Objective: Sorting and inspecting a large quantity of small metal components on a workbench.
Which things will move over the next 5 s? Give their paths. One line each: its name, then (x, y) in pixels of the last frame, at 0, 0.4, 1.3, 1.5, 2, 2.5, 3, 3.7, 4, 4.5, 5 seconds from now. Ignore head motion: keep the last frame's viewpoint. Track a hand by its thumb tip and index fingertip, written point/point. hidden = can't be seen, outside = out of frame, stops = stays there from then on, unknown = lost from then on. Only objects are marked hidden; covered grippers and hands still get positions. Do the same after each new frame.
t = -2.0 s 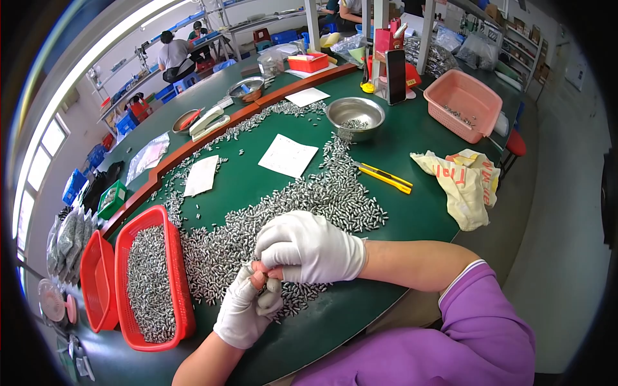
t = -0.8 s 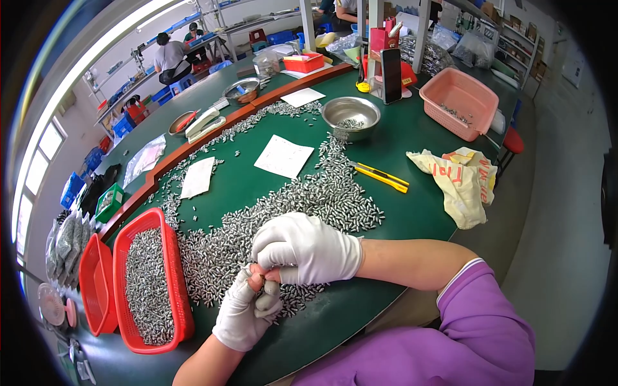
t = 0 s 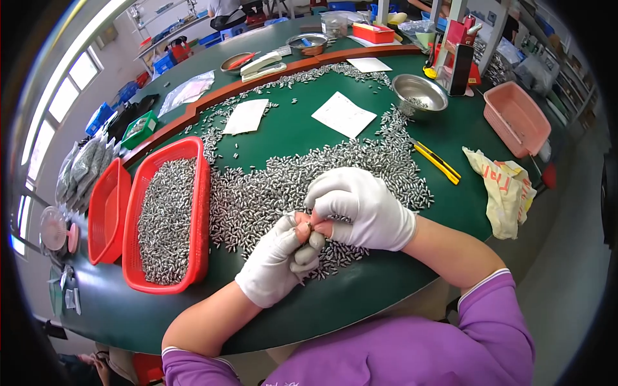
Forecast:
right hand: (318, 230)/(324, 216) (319, 231)/(324, 218) (319, 236)/(323, 220) (321, 233)/(321, 220) (324, 235)/(321, 221) (327, 209)/(333, 199) (333, 202)/(326, 190) (331, 206)/(324, 194) (328, 206)/(326, 196) (318, 230)/(315, 215) (308, 238)/(309, 224)

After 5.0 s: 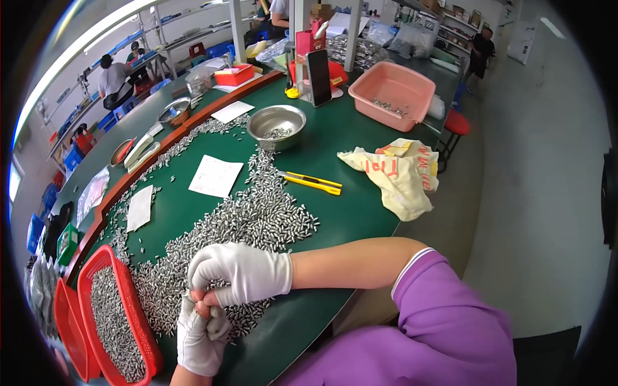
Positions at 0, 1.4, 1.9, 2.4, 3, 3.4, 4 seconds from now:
right hand: (212, 307)/(205, 296) (215, 293)/(209, 284) (212, 283)/(206, 277) (215, 288)/(207, 282) (214, 297)/(207, 285) stops

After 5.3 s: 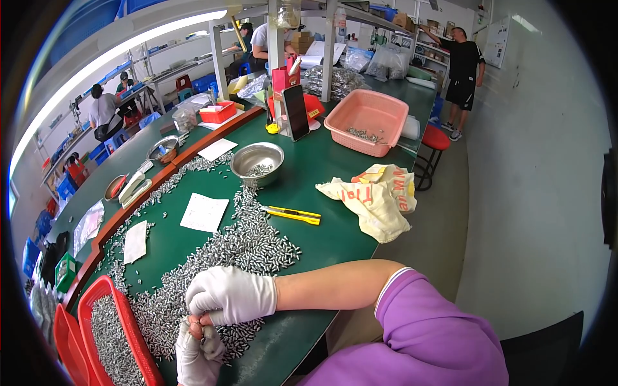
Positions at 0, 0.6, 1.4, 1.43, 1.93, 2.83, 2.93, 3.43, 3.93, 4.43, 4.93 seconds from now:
right hand: (207, 325)/(199, 314) (207, 325)/(199, 314) (207, 325)/(200, 315) (207, 325)/(200, 316) (208, 325)/(199, 315) (207, 325)/(197, 316) (207, 325)/(197, 316) (205, 323)/(198, 313) (206, 328)/(198, 321) (207, 315)/(198, 309) (210, 305)/(202, 300)

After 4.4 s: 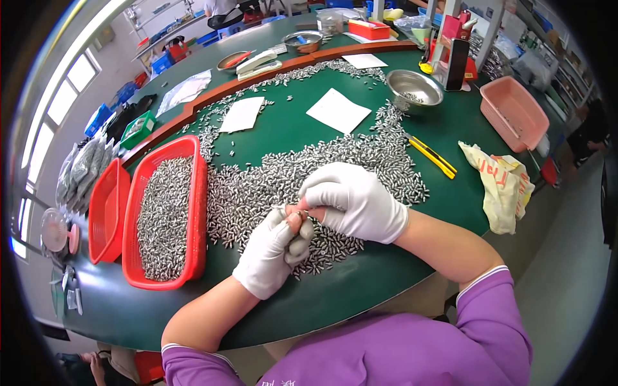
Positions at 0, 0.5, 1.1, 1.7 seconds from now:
left hand: (297, 211)/(302, 223) (298, 210)/(304, 217) (299, 211)/(301, 211) (285, 204)/(293, 212)
right hand: (311, 214)/(309, 204) (319, 205)/(316, 196) (326, 196)/(328, 189) (343, 147)/(339, 136)

